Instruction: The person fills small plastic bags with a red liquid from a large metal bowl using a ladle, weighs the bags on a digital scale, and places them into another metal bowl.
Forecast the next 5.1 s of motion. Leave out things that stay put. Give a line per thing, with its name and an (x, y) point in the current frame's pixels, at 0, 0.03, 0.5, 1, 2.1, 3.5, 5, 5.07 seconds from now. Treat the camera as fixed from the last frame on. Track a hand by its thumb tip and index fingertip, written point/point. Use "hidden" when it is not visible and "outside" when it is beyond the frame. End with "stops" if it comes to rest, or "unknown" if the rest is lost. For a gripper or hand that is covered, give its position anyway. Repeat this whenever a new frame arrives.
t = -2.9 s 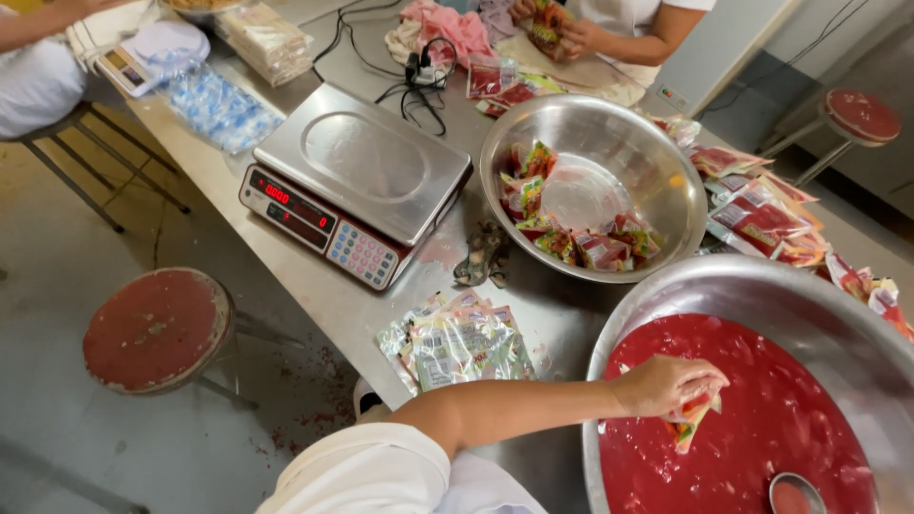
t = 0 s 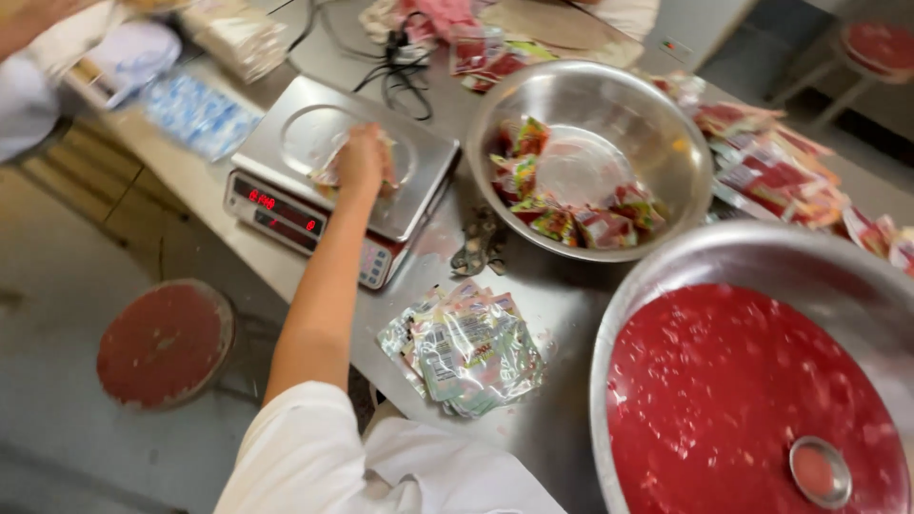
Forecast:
printed plastic pouch (first): (357, 168) (368, 164) (612, 192) (742, 366) (723, 365) (688, 363) (711, 412) (718, 404)
small round metal scoop cup: (820, 471) (820, 471) (820, 471) (820, 471) (758, 398) (799, 397) (772, 509) (772, 509)
left hand: (377, 136)/(377, 138) (376, 130)/(377, 135) (619, 154)/(635, 145) (782, 330)/(786, 331) (765, 338)/(766, 338) (724, 330)/(723, 327) (740, 378)/(747, 371) (724, 358)/(737, 352)

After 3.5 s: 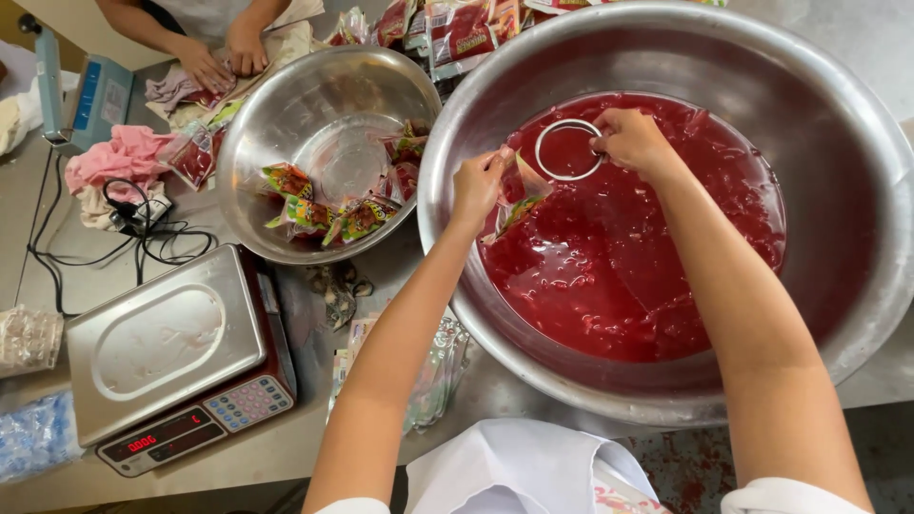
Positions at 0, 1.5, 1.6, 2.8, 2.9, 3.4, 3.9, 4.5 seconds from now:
printed plastic pouch (first): (517, 197) (533, 221) (524, 214) (159, 322) (151, 324) (143, 332) (147, 331) (131, 316)
small round metal scoop cup: (570, 150) (601, 226) stops
left hand: (503, 155)/(506, 152) (523, 181)/(526, 170) (497, 181)/(503, 167) (104, 330)/(126, 318) (99, 333)/(124, 321) (85, 339)/(118, 323) (53, 351)/(103, 323) (47, 343)/(74, 324)
right hand: (595, 145)/(593, 133) (555, 219)/(542, 208) (540, 215)/(527, 203) (185, 330)/(154, 279) (174, 338)/(135, 287) (159, 350)/(104, 300) (173, 332)/(137, 292) (150, 289)/(155, 289)

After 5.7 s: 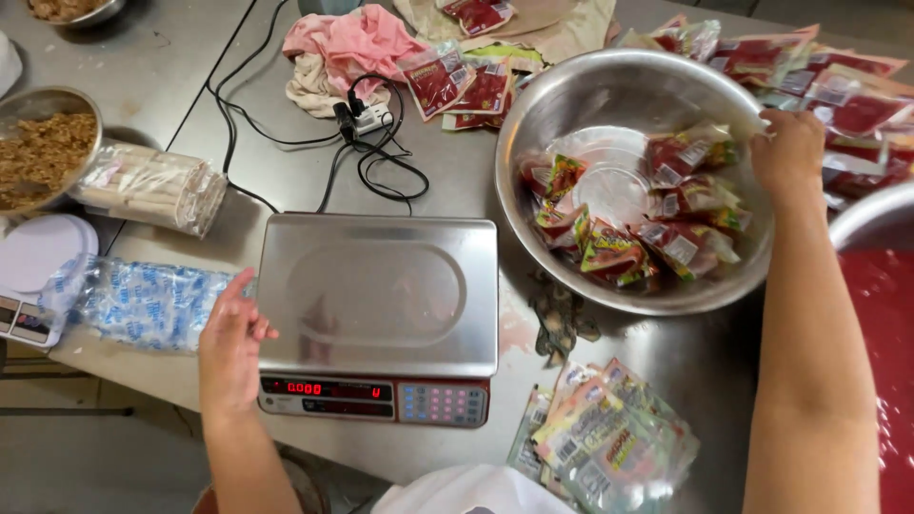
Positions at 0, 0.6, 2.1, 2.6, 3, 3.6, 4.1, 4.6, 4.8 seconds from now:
printed plastic pouch (second): (617, 443) (617, 443) (604, 406) (604, 398) (659, 348) (819, 357) outside (910, 328) (883, 320)
left hand: (238, 301)/(251, 272) (539, 405)/(548, 382) (595, 405)/(586, 380) (611, 416)/(612, 402) (654, 370)/(679, 347) (887, 414)/outside outside outside (892, 331)/outside
right hand: (760, 137)/(762, 113) (663, 407)/(662, 389) (641, 420)/(637, 426) (633, 419)/(635, 430) (705, 400)/(713, 409) (795, 401)/(801, 394) (892, 387)/(910, 372) (872, 371)/(875, 347) (835, 321)/(843, 297)

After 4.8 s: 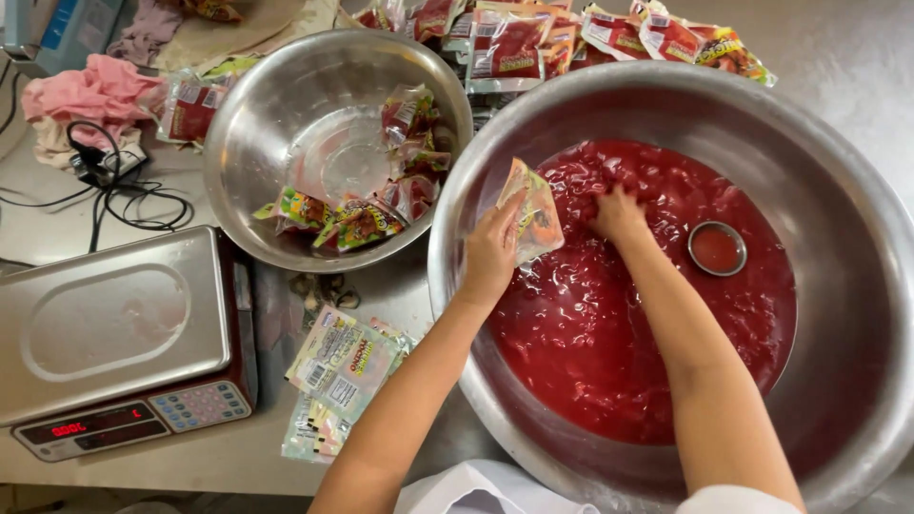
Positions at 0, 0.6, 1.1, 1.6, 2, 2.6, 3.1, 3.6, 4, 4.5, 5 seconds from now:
printed plastic pouch (second): (531, 213) (535, 219) (537, 231) (531, 227) (538, 233) (539, 261) (533, 264) (524, 263) (500, 243) (139, 277) (76, 345)
left hand: (517, 221)/(524, 190) (520, 223)/(531, 195) (521, 224)/(531, 199) (518, 219)/(528, 196) (520, 226)/(535, 202) (531, 224)/(539, 214) (540, 227)/(542, 227) (526, 222)/(535, 221) (471, 222)/(477, 215) (101, 261)/(111, 267) (124, 279)/(89, 267)
right hand: (591, 224)/(598, 200) (609, 291)/(589, 278) (630, 250)/(622, 228) (558, 269)/(551, 251) (600, 268)/(591, 249) (545, 221)/(541, 197) (526, 272)/(531, 259) (536, 287)/(521, 252) (593, 258)/(586, 255) (575, 282)/(574, 243) (601, 250)/(603, 239)

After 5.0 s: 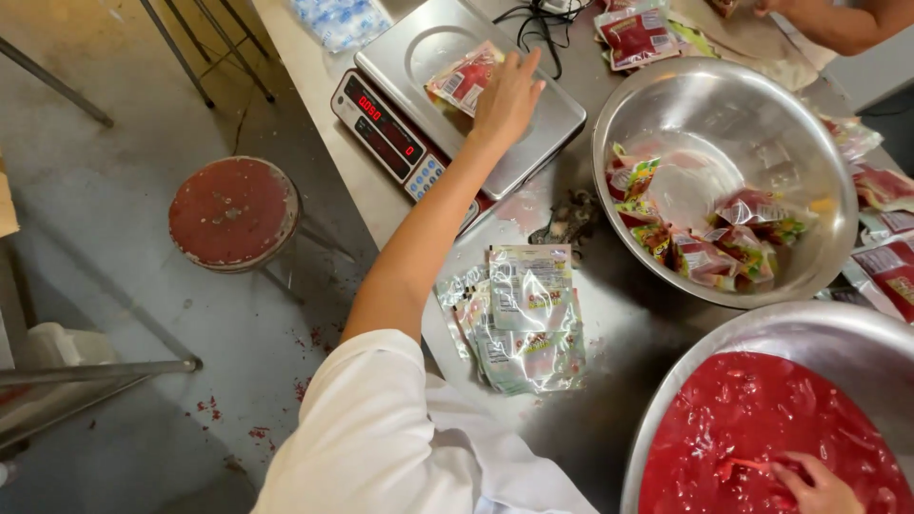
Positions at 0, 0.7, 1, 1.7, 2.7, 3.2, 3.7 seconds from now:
printed plastic pouch (second): (466, 80) (471, 84) (543, 98) (771, 444) (591, 82) (465, 84) (466, 86)
left hand: (540, 84)/(538, 53) (510, 72)/(508, 68) (550, 52)/(558, 46) (795, 427)/(808, 427) (600, 63)/(602, 69) (555, 101)/(554, 56) (503, 105)/(517, 59)
right hand: (773, 466)/(776, 459) (719, 452)/(729, 433) (726, 460)/(715, 441) outside (692, 464)/(681, 449) (707, 478)/(701, 458) (764, 478)/(750, 472)

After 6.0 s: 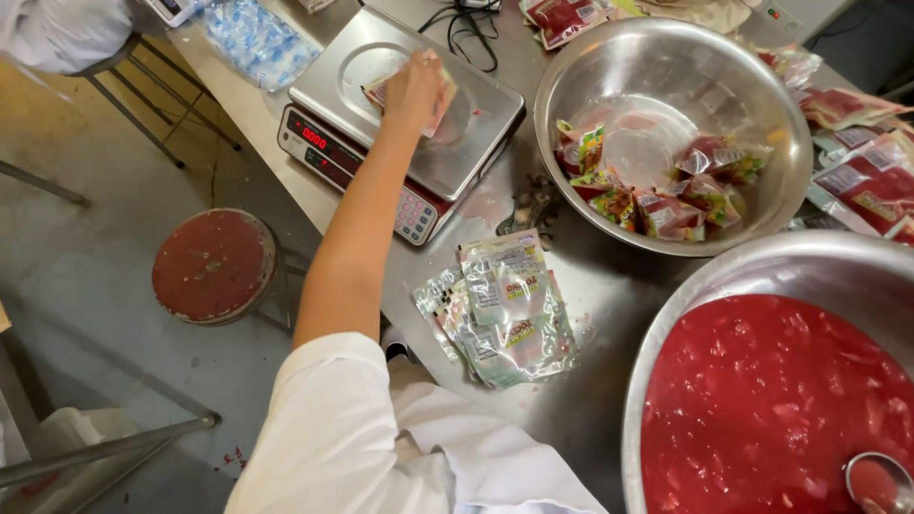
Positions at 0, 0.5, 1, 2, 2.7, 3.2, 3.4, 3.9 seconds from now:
printed plastic pouch (second): (411, 94) (410, 89) (416, 88) (804, 363) (744, 370) (736, 388) (731, 378) (769, 443)
small round metal scoop cup: hidden hidden (812, 418) (753, 420) (848, 414) (856, 396) (851, 412) (767, 496)
left hand: (430, 94)/(436, 68) (438, 103)/(427, 59) (449, 87)/(438, 66) (853, 338)/(847, 332) (772, 344)/(764, 353) (779, 354)/(760, 367) (758, 345)/(748, 358) (811, 424)/(801, 434)

